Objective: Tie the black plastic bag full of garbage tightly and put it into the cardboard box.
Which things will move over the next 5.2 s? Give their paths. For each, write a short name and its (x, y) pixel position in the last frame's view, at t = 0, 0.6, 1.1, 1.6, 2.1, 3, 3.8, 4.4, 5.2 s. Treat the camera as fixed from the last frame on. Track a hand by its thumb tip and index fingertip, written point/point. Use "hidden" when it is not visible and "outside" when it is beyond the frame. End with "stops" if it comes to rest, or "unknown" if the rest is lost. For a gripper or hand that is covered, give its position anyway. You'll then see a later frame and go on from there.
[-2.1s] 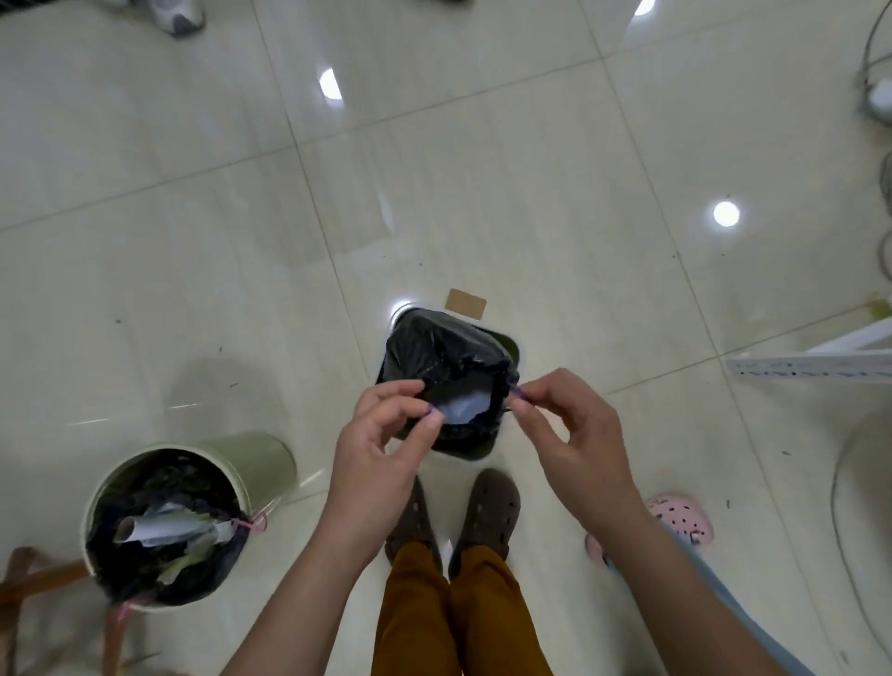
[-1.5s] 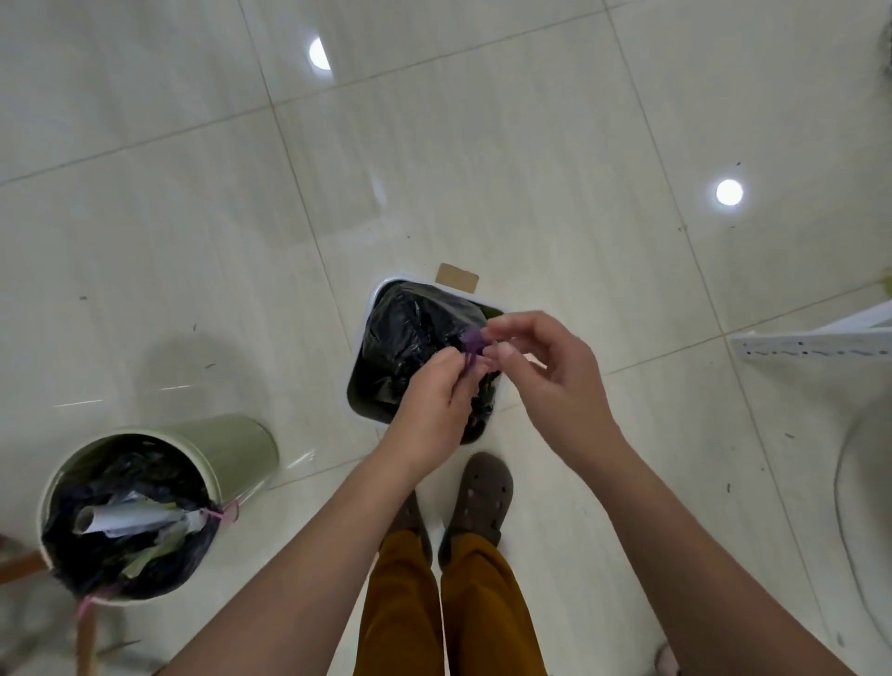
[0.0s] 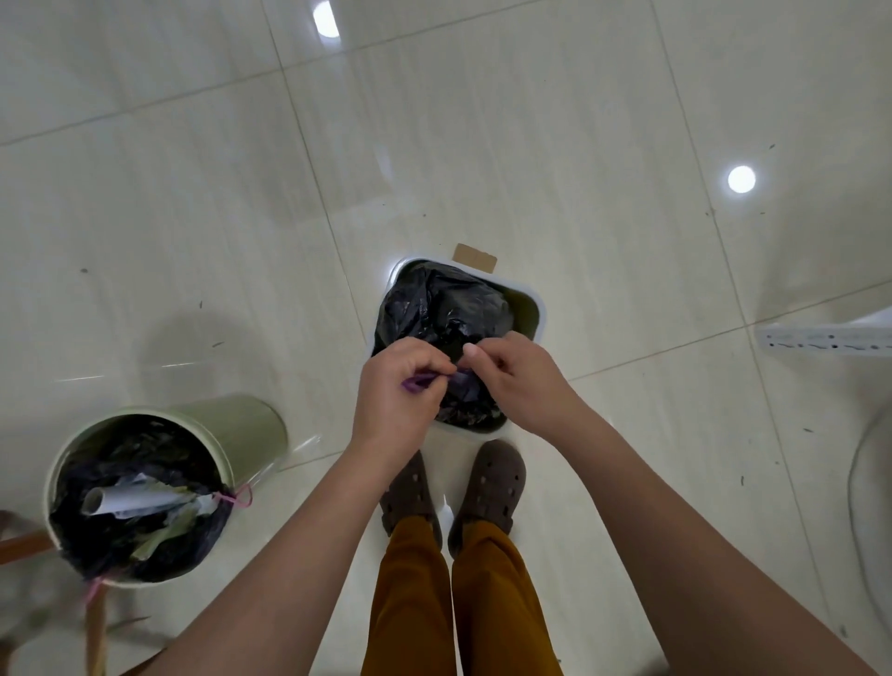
full black garbage bag with purple drawstring: (446, 332) (447, 325) (457, 343) (466, 339) (470, 339) (463, 334) stops
left hand: (442, 377)/(461, 367) (450, 368)/(460, 358) (404, 391)/(412, 381) (419, 339)/(444, 372) (483, 365)/(478, 358) (463, 338)/(486, 357) (462, 341)/(480, 348) (470, 386)/(462, 359) (467, 383)/(477, 378)
right hand: (466, 343)/(464, 371) (462, 349)/(444, 347) (591, 324)/(587, 324) (590, 327)/(588, 309) (567, 340)/(559, 316) (509, 381)/(499, 352) (484, 373)/(495, 357) (483, 375)/(480, 356) (488, 395)/(485, 376)

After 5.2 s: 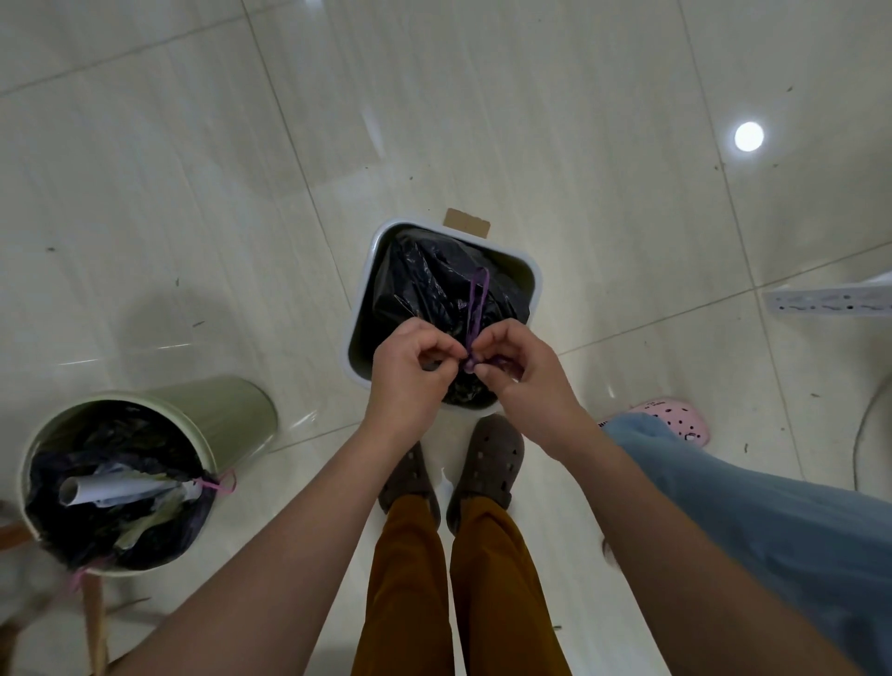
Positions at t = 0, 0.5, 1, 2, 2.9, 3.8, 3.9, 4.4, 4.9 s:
full black garbage bag with purple drawstring: (446, 304) (447, 308) (443, 313) (447, 322) (447, 324) (450, 329) (448, 331) (436, 328) (437, 328)
left hand: (455, 357)/(466, 351) (469, 369)/(469, 360) (423, 378)/(418, 388) (418, 323)/(391, 271) (404, 317)/(413, 312) (392, 325)/(408, 320) (388, 323)/(405, 317) (376, 325)/(382, 324) (373, 326)/(361, 322)
right hand: (478, 369)/(473, 349) (474, 367)/(476, 347) (517, 341)/(534, 342) (470, 340)/(500, 269) (491, 314)/(491, 314) (498, 356)/(546, 316) (467, 390)/(519, 325) (498, 365)/(498, 366) (512, 375)/(513, 378)

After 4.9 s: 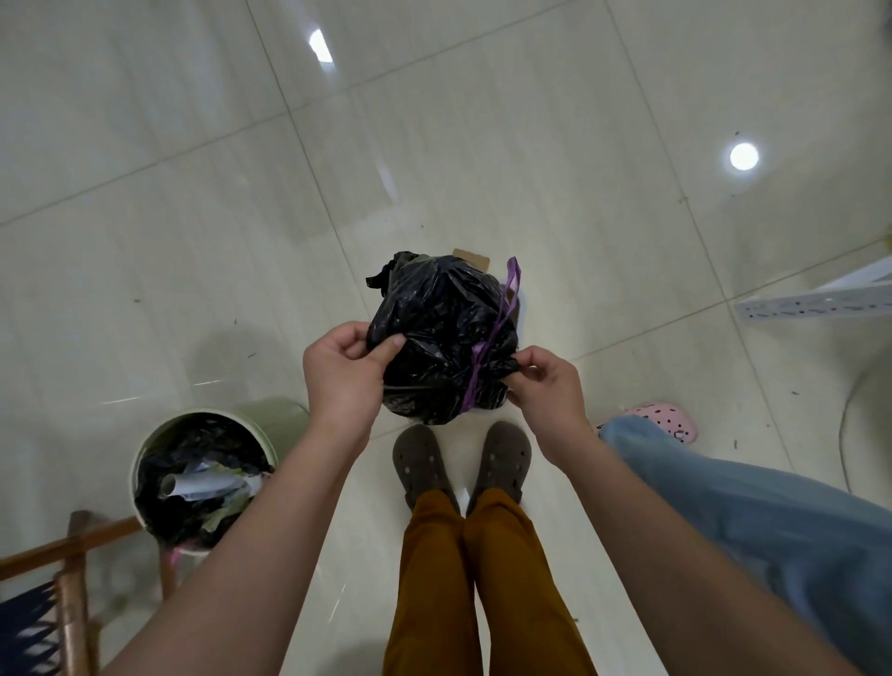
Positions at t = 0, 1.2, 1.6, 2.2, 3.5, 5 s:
full black garbage bag with purple drawstring: (443, 337) (507, 412) outside outside hidden hidden
left hand: (401, 337)/(395, 334) (437, 380)/(432, 386) outside outside unknown
right hand: (498, 370)/(498, 370) (576, 485)/(587, 508) outside outside unknown

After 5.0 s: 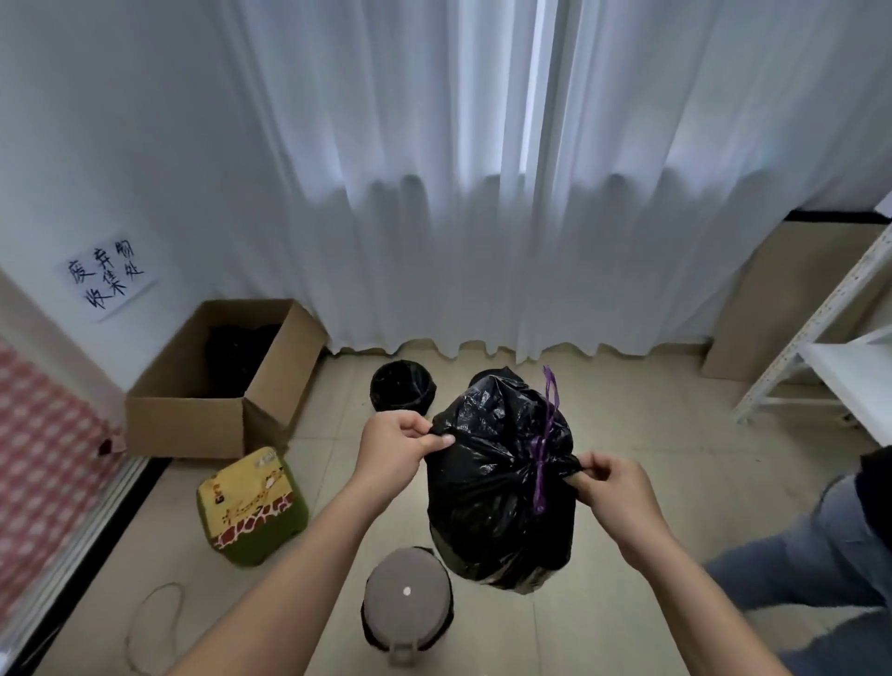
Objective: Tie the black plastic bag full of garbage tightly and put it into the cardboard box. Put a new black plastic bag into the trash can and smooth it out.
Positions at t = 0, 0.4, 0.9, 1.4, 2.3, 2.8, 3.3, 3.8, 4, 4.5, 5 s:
full black garbage bag with purple drawstring: (499, 479) (470, 351) (406, 286) (316, 286) (182, 287) (212, 352) (229, 378) stops
left hand: (451, 441)/(433, 446) (428, 313)/(420, 315) (370, 267)/(370, 266) (272, 260)/(267, 259) (151, 280)/(148, 279) (187, 353)/(188, 352) (203, 380)/(202, 377) (215, 369)/(180, 375) (219, 362)/(187, 357) (249, 337)/(231, 324) (330, 328)/(329, 309)
right hand: (559, 478)/(560, 482) (507, 331)/(510, 332) (433, 267)/(435, 267) (341, 262)/(337, 263) (208, 265)/(204, 268) (231, 333)/(227, 334) (249, 362)/(246, 363) (239, 361)/(234, 341) (241, 358)/(235, 334) (274, 337)/(280, 315) (359, 336)/(380, 323)

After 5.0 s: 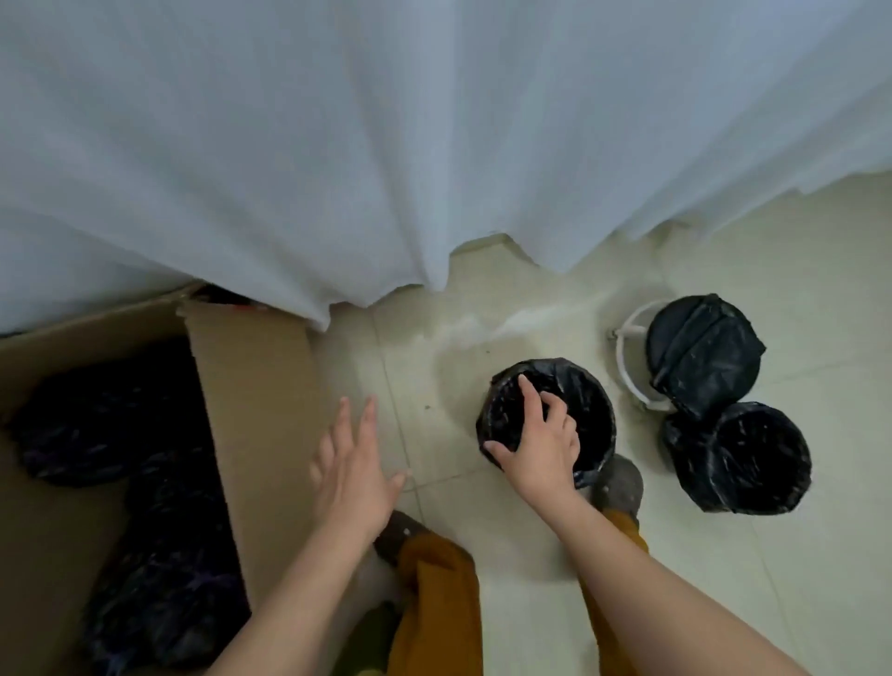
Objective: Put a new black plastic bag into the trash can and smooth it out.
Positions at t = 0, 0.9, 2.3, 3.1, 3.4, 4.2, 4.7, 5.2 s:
new empty black plastic bag: (714, 357) (711, 357) outside hidden hidden hidden hidden hidden
left hand: (410, 465)/(363, 389) (692, 380)/(685, 334) outside unknown
right hand: (490, 437)/(528, 374) (695, 387)/(700, 368) outside unknown

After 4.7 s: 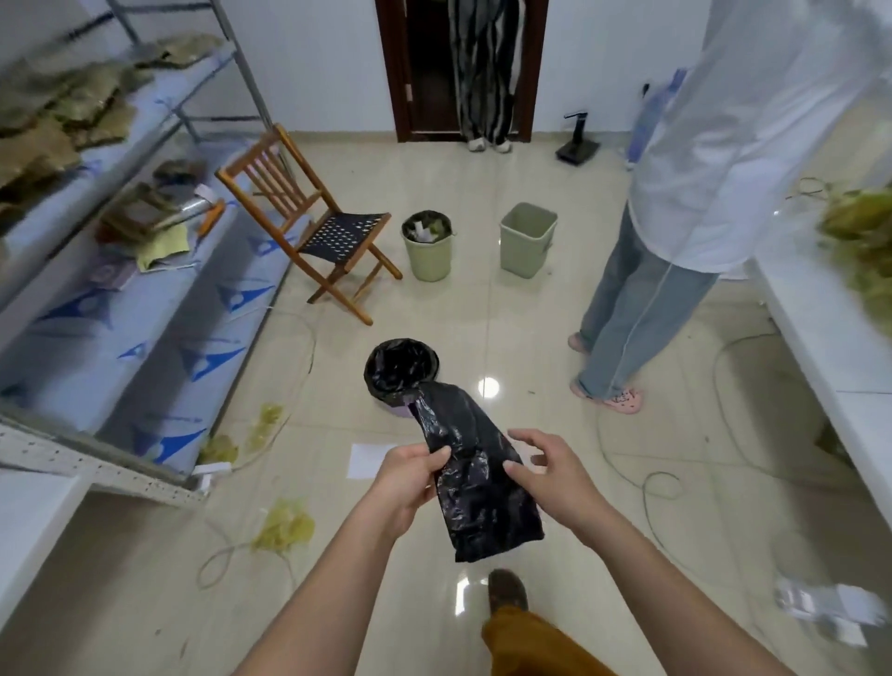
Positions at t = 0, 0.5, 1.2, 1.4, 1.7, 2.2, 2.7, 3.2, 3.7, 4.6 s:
new empty black plastic bag: (477, 471) (468, 306) (486, 179) (497, 153) (495, 136) (500, 95) (524, 95) (536, 82) (547, 82) (554, 73)
left hand: (450, 451)/(459, 451) (457, 285)/(471, 287) (469, 171)/(471, 176) (475, 151)/(477, 155) (481, 127)/(484, 135) (498, 95)/(503, 100) (505, 88)/(508, 94) (530, 76)/(534, 81) (529, 74)/(533, 78) (553, 63)/(550, 70)
right hand: (505, 460)/(503, 432) (468, 293)/(471, 281) (508, 166)/(506, 160) (527, 144)/(521, 140) (519, 131)/(515, 128) (506, 88)/(509, 88) (547, 101)/(545, 101) (551, 75)/(556, 78) (548, 88)/(549, 85) (553, 77)/(551, 75)

